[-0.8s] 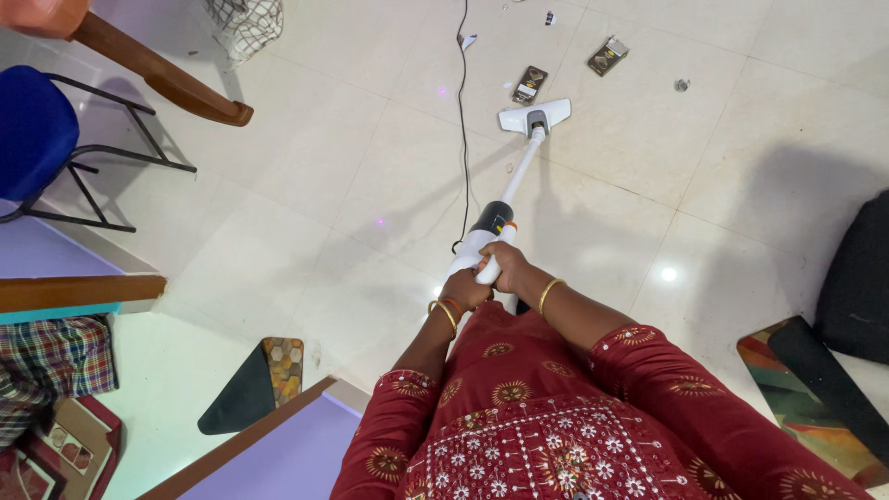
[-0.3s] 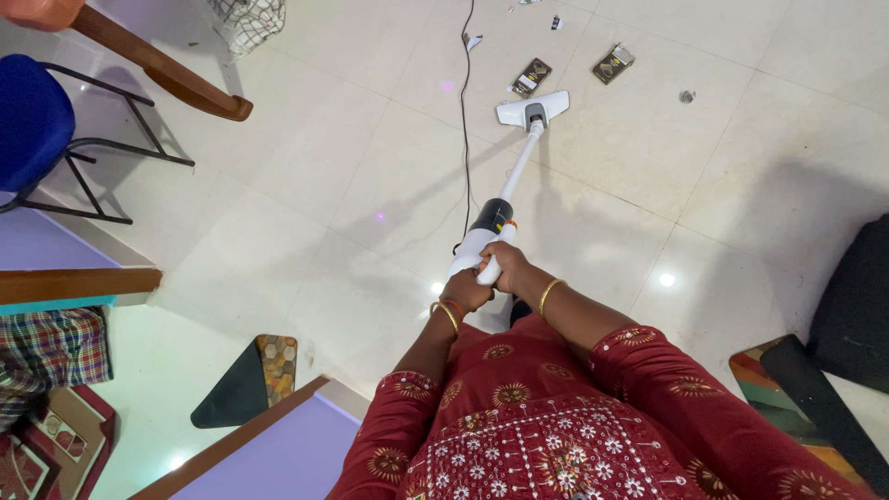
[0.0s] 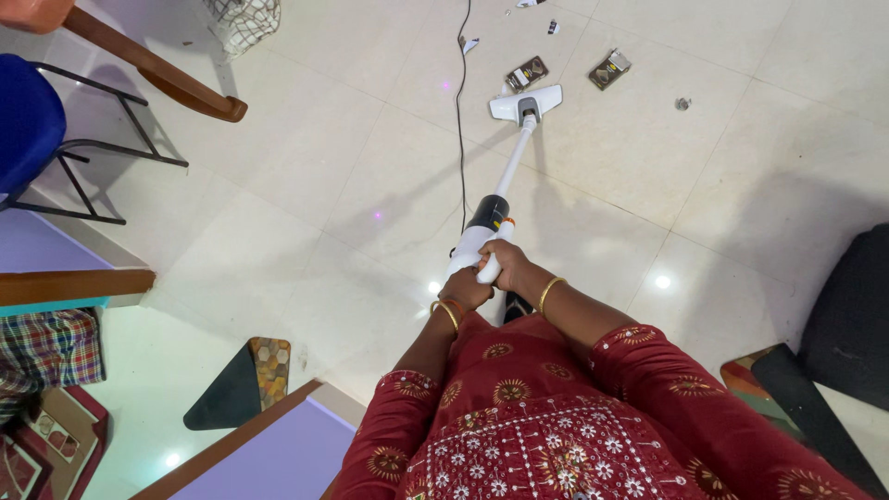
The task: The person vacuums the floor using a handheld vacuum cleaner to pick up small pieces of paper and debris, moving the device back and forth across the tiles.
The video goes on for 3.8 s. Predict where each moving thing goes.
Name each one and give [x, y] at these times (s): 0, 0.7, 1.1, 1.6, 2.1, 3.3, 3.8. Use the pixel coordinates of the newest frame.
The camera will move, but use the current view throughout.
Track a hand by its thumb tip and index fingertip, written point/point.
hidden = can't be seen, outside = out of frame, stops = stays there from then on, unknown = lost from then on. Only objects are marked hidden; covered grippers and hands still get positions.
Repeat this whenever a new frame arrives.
white stick vacuum cleaner: [490, 212] [501, 194] [497, 199] [468, 217] [446, 233] [446, 182] [454, 146]
small dark cardboard box: [526, 74] [531, 67] [525, 69] [525, 69] [525, 69] [520, 60] [520, 31]
left hand: [491, 293]/[484, 284] [504, 270]/[498, 258] [499, 279]/[492, 268] [464, 296]/[460, 285] [438, 313]/[438, 299] [445, 252]/[442, 249] [451, 218]/[448, 214]
right hand: [483, 250]/[487, 251] [497, 220]/[502, 228] [494, 228]/[499, 235] [464, 248]/[470, 255] [444, 263]/[448, 269] [447, 214]/[452, 222] [449, 180]/[454, 187]

